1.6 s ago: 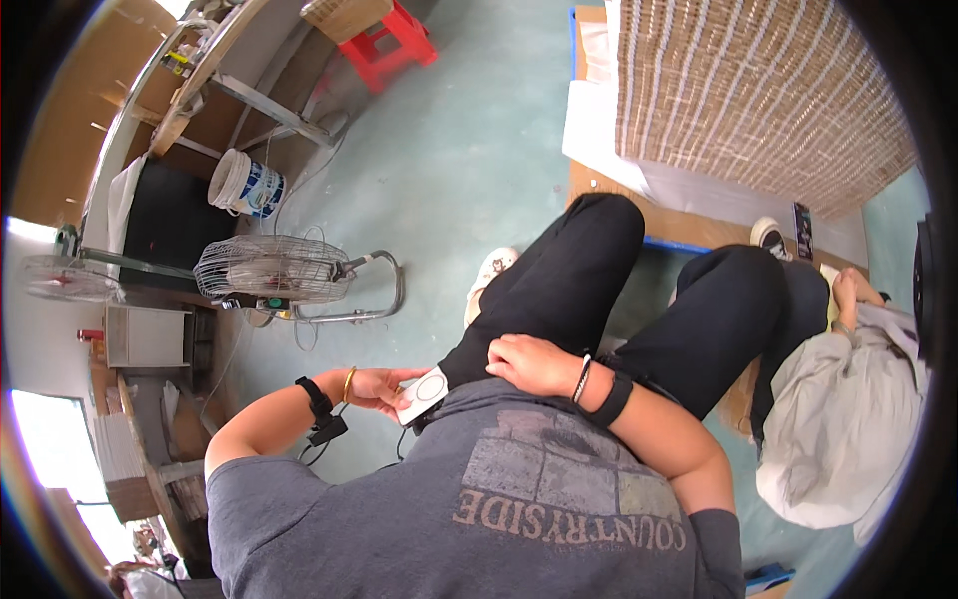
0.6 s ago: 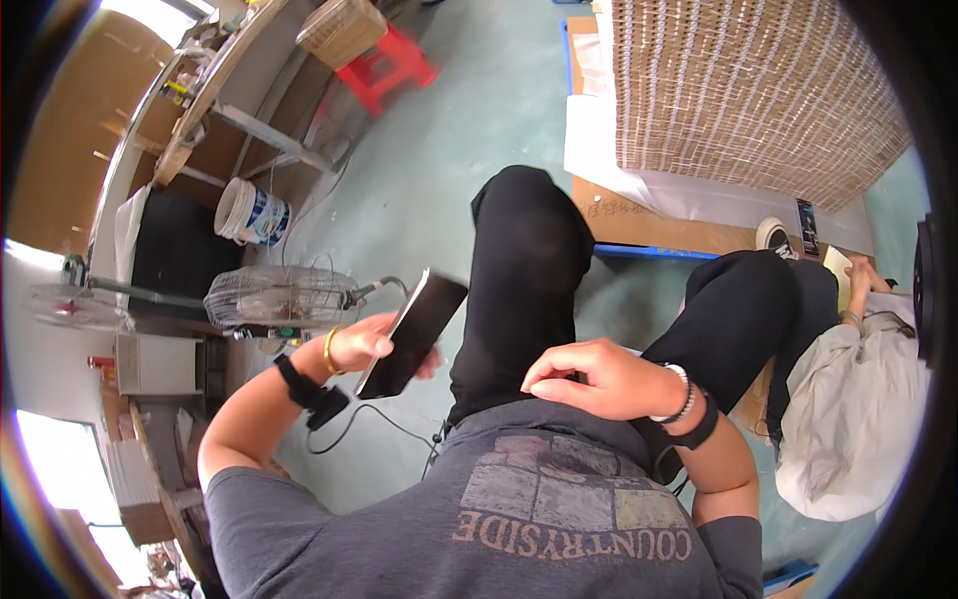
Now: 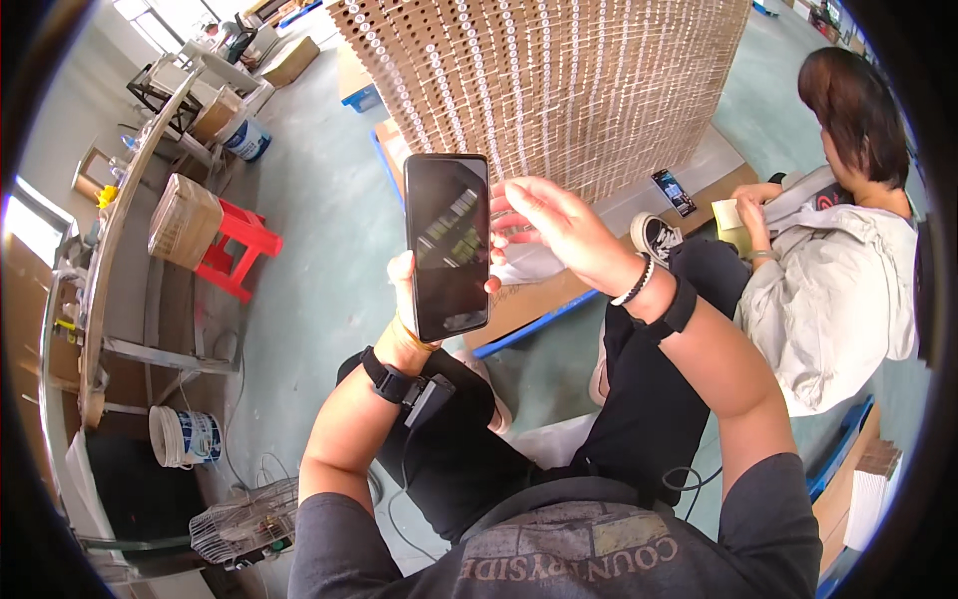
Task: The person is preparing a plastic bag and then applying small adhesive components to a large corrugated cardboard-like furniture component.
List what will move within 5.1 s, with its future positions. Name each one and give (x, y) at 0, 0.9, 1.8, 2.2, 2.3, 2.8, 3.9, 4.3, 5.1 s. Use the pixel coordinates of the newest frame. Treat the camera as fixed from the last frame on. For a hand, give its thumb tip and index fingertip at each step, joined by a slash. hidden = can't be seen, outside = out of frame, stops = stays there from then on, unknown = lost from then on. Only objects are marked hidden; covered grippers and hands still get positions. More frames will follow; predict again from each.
smartphone in white case: (449, 246) (463, 226) (433, 255) (434, 236) (442, 234) stops
left hand: (401, 244)/(483, 220) (415, 228)/(487, 229) (428, 252)/(426, 267) (430, 238)/(422, 239) (434, 239)/(428, 237) (493, 287)/(510, 262) (426, 259)/(433, 249) (455, 300)/(458, 297) (479, 303)/(474, 300)
right hand: (513, 196)/(499, 197) (494, 236)/(488, 202) (531, 200)/(520, 193) (521, 229)/(506, 210) (520, 235)/(506, 214) (526, 209)/(516, 203) (521, 240)/(516, 236) (525, 246)/(517, 238) (532, 262)/(522, 249)

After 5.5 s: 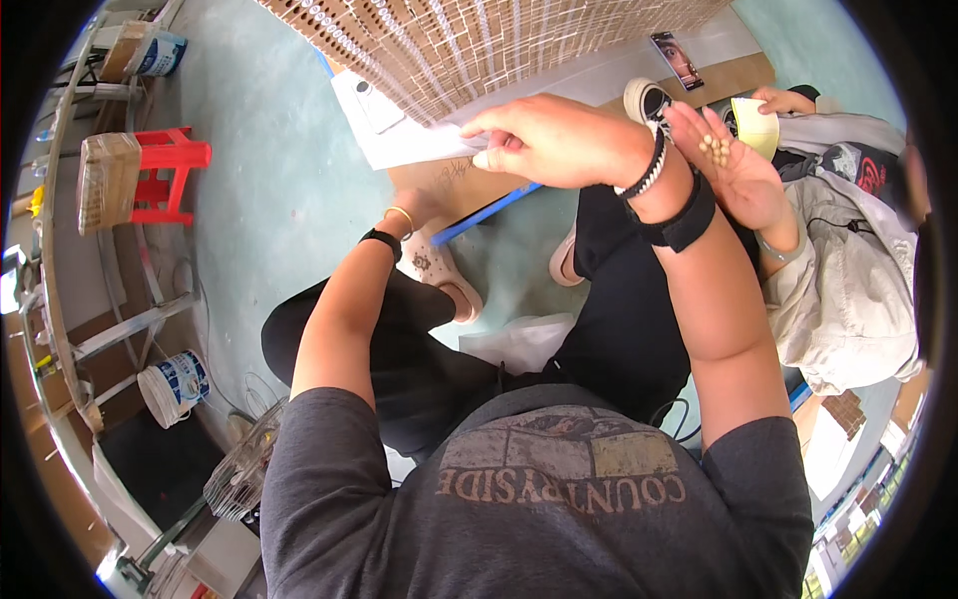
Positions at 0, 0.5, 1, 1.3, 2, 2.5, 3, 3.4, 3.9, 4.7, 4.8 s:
left hand: (435, 210)/(431, 205) (464, 219)/(466, 217) (457, 227)/(459, 222) (458, 227)/(461, 222) (461, 183)/(455, 179) (397, 143)/(364, 178) (311, 66)/(315, 91) (300, 65)/(305, 89) (322, 58)/(327, 79) (336, 55)/(340, 77) (338, 53)/(343, 76)
right hand: (491, 159)/(473, 134) (470, 193)/(474, 178) (452, 224)/(455, 212) (468, 195)/(458, 177) (472, 185)/(460, 168) (468, 117)/(486, 144) outside unknown

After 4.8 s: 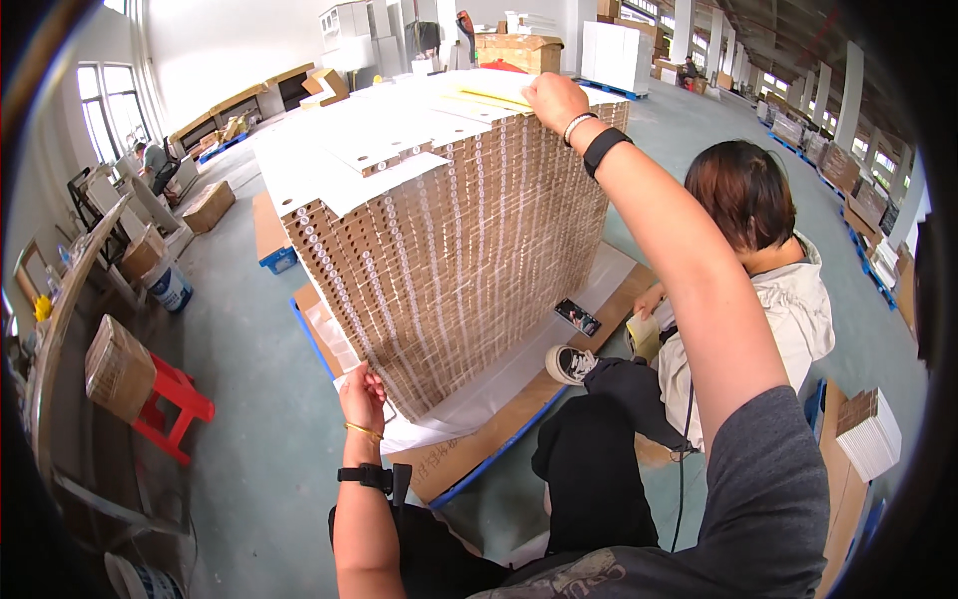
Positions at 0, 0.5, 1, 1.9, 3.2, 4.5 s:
sticker sheet with yellow backing: (494, 96) (503, 71) (595, 293) (449, 442) (432, 452) (405, 456)
left hand: (361, 363)/(366, 380) (379, 362)/(385, 379) (514, 439)/(518, 446) (451, 467)/(453, 451) (411, 461)/(419, 452) (398, 483)/(384, 469)
right hand: (522, 92)/(537, 101) (564, 70)/(570, 74) (688, 319)/(705, 321) (480, 428)/(485, 380) (455, 436)/(447, 433) (440, 458)/(436, 449)

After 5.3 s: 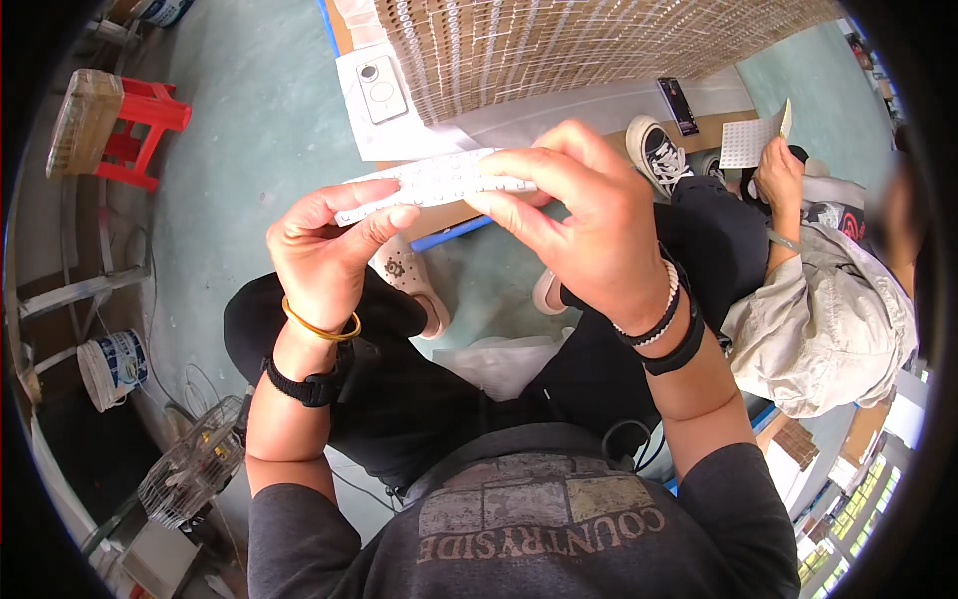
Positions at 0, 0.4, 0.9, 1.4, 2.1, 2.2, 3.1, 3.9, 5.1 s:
sticker sheet with yellow backing: (434, 183) (438, 202) (441, 220) (440, 237) (438, 255) (437, 254) (438, 257) (440, 263) (429, 247)
left hand: (396, 216)/(383, 183) (428, 222)/(419, 194) (420, 233)/(407, 198) (413, 248)/(411, 229) (419, 249)/(413, 233) (418, 250)/(411, 235) (397, 252)/(390, 236) (425, 257)/(418, 242) (414, 249)/(408, 232)
right hand: (503, 202)/(504, 169) (472, 220)/(467, 195) (480, 223)/(480, 210) (472, 237)/(474, 220) (474, 242)/(473, 225) (472, 246)/(473, 225) (488, 238)/(495, 225) (455, 251)/(452, 241) (466, 236)/(462, 226)

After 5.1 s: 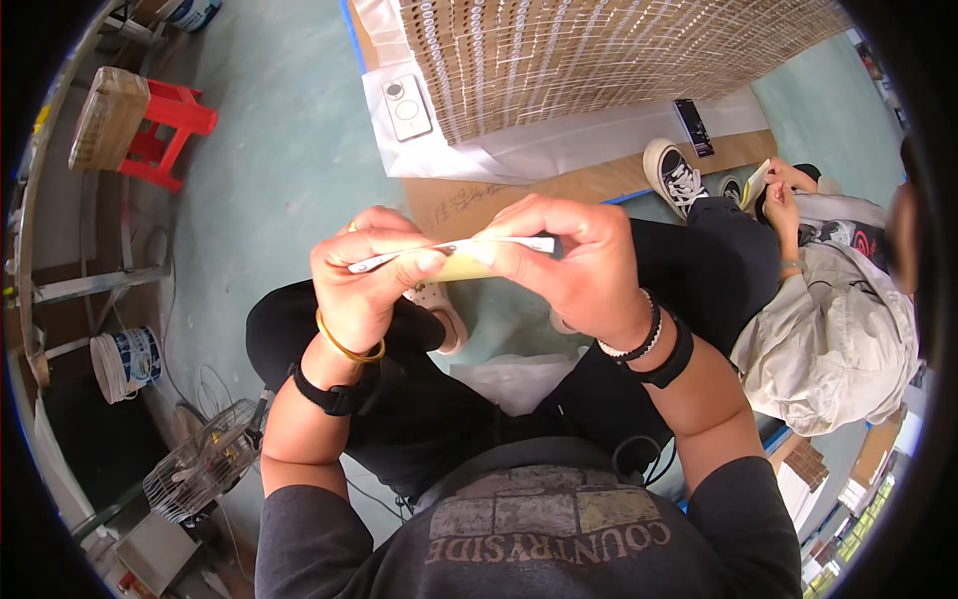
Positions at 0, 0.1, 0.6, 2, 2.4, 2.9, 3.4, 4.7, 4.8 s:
sticker sheet with yellow backing: (457, 259) (453, 256) (455, 249) (458, 234) (443, 235) (452, 226) (510, 183) (517, 196) (517, 196)
left hand: (442, 261)/(436, 244) (430, 261)/(418, 245) (385, 240)/(397, 231) (403, 202)/(404, 204) (386, 189)/(390, 192) (420, 160)/(416, 161) (464, 147)/(464, 146) (486, 144)/(485, 167) (485, 145)/(483, 167)

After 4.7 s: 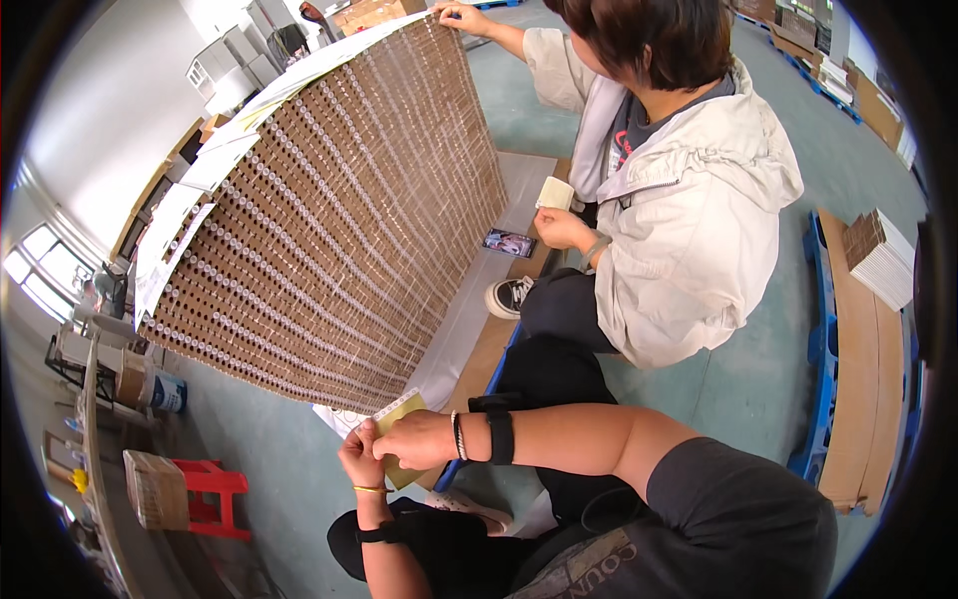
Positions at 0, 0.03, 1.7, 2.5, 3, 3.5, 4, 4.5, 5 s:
sticker sheet with yellow backing: (398, 434) (398, 434) (401, 438) (403, 442) (403, 422) (375, 428) (279, 401) (219, 396) (208, 375)
left hand: (365, 421)/(380, 430) (366, 422)/(380, 430) (374, 423)/(385, 432) (378, 426)/(388, 430) (381, 421)/(391, 428) (351, 429)/(360, 431) (248, 392)/(247, 389) (187, 364)/(183, 361) (186, 351)/(182, 353)
right hand: (404, 461)/(381, 457) (404, 461)/(381, 457) (411, 464)/(392, 459) (407, 468)/(388, 458) (396, 459)/(393, 453) (370, 469)/(367, 464) (337, 334)/(335, 331) (185, 329)/(181, 320) (162, 312)/(152, 304)

